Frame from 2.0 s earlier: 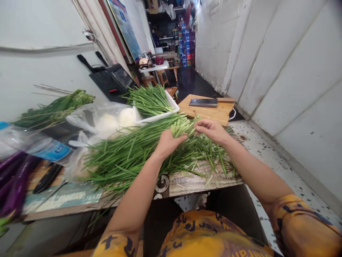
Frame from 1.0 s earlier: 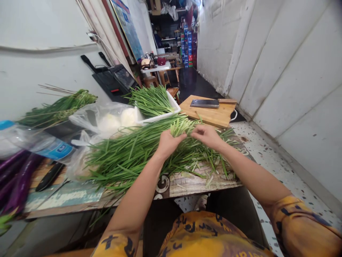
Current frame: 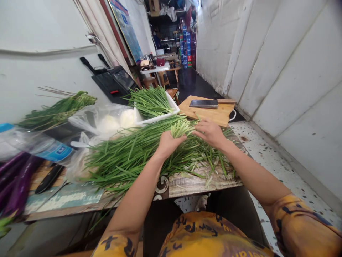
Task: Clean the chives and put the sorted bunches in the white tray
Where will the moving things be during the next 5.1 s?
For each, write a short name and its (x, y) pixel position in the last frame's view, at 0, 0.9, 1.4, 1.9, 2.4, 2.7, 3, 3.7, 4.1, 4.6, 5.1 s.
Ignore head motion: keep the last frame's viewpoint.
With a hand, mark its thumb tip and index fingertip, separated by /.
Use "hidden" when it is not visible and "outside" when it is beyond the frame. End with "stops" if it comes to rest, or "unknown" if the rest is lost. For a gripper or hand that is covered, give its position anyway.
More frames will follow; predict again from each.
thick bunch of green chives: (177, 133) (174, 132) (179, 134) (178, 133) (177, 133) (170, 129) (168, 129) (174, 132) (177, 133) (178, 133) (175, 132)
left hand: (188, 138)/(185, 135) (183, 133)/(183, 132) (190, 141)/(189, 135) (189, 139)/(187, 135) (187, 139)/(186, 134) (180, 131)/(178, 128) (179, 130)/(178, 134) (186, 135)/(184, 131) (188, 138)/(187, 134) (187, 138)/(187, 135) (186, 136)/(184, 132)
right hand: (192, 134)/(192, 133) (192, 145)/(198, 146) (191, 131)/(195, 141) (201, 129)/(203, 133) (199, 125)/(198, 131) (194, 131)/(193, 134) (192, 133)/(192, 134) (192, 133)/(193, 134) (190, 136)/(191, 137) (196, 133)/(194, 132) (196, 123)/(202, 128)

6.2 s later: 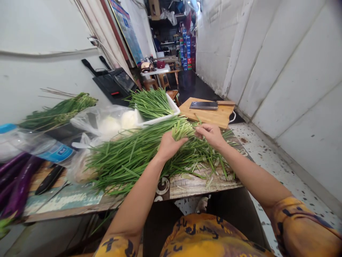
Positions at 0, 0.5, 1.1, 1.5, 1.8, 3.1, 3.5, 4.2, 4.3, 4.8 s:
thick bunch of green chives: (178, 133) (177, 132) (179, 134) (180, 134) (178, 134) (176, 132) (177, 132) (171, 131) (175, 130) (180, 132)
left hand: (188, 139)/(186, 133) (187, 138)/(186, 132) (187, 139)/(187, 133) (189, 139)/(188, 134) (186, 137)/(185, 132) (187, 138)/(185, 134) (187, 139)/(186, 133) (179, 132)/(177, 127) (181, 134)/(180, 128) (185, 136)/(184, 131)
right hand: (195, 128)/(196, 134) (193, 130)/(195, 131) (190, 137)/(187, 139) (188, 134)/(190, 138) (199, 127)/(199, 126) (200, 124)/(200, 129) (198, 122)/(196, 128) (192, 131)/(189, 131) (193, 131)/(190, 130) (195, 125)/(195, 130)

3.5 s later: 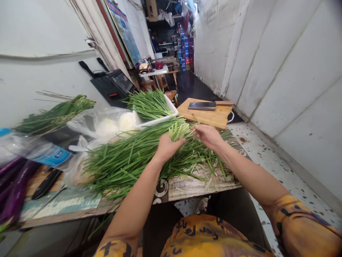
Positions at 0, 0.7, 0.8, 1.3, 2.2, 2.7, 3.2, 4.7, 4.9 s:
left hand: (185, 140)/(184, 134) (177, 133)/(175, 128) (179, 135)/(178, 130) (183, 138)/(182, 132) (183, 137)/(182, 131) (182, 137)/(179, 131) (179, 135)/(179, 130) (183, 139)/(183, 135) (183, 138)/(183, 134)
right hand: (195, 123)/(194, 128) (190, 132)/(187, 132) (191, 132)/(188, 131) (193, 126)/(193, 131) (189, 137)/(188, 139) (190, 133)/(190, 134) (192, 132)/(192, 135) (189, 134)/(191, 141) (193, 128)/(196, 135)

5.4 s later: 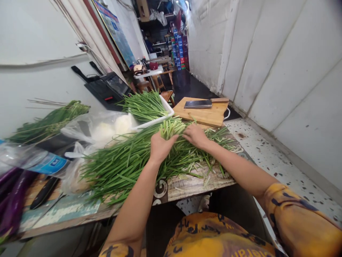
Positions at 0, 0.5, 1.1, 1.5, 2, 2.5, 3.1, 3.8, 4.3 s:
right hand: (183, 135)/(183, 135) (184, 134)/(186, 137) (185, 133)/(187, 135) (185, 136)/(184, 135) (186, 132)/(189, 135) (187, 131)/(185, 133) (186, 135)/(184, 135) (191, 123)/(196, 132) (195, 117)/(197, 127)

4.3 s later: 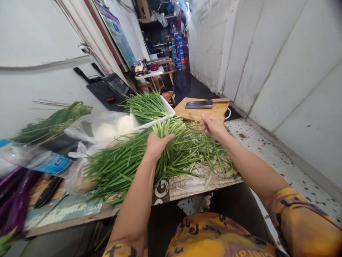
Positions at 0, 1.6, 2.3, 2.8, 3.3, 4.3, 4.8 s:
thick bunch of green chives: (163, 132) (142, 99) (145, 77) (149, 51) (99, 28) (147, 103) (147, 106)
left hand: (176, 135)/(171, 129) (97, 29)/(99, 35) unknown
right hand: (196, 117)/(198, 127) (193, 143)/(196, 146) (206, 128)/(203, 131) (157, 88)/(160, 90) (187, 119)/(184, 119) (200, 138)/(197, 138) (199, 140)/(199, 143)

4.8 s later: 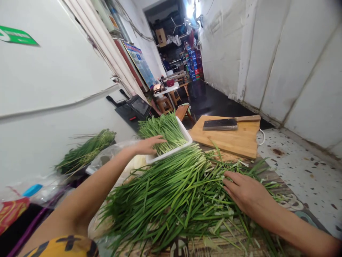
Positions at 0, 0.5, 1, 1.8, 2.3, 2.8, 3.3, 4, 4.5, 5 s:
thin bunch of a few chive stalks: hidden hidden hidden hidden hidden (195, 169) (200, 179) (197, 177) (198, 179) (194, 173)
left hand: (156, 148)/(166, 140) (171, 147)/(178, 146) (176, 146)/(176, 145) (188, 186)/(177, 161) (180, 174)/(179, 164) (194, 172)/(196, 170) (201, 178)/(204, 178) (199, 178)/(200, 176) (201, 180)/(203, 179) (193, 176)/(195, 174)
right hand: (226, 184)/(225, 186) (224, 185)/(227, 191) (224, 182)/(225, 183) (215, 196)/(203, 188) (205, 166)/(200, 161) (209, 170)/(209, 169) (205, 183)/(207, 179) (212, 176)/(207, 166) (214, 166)/(216, 172) (210, 169)/(213, 168)

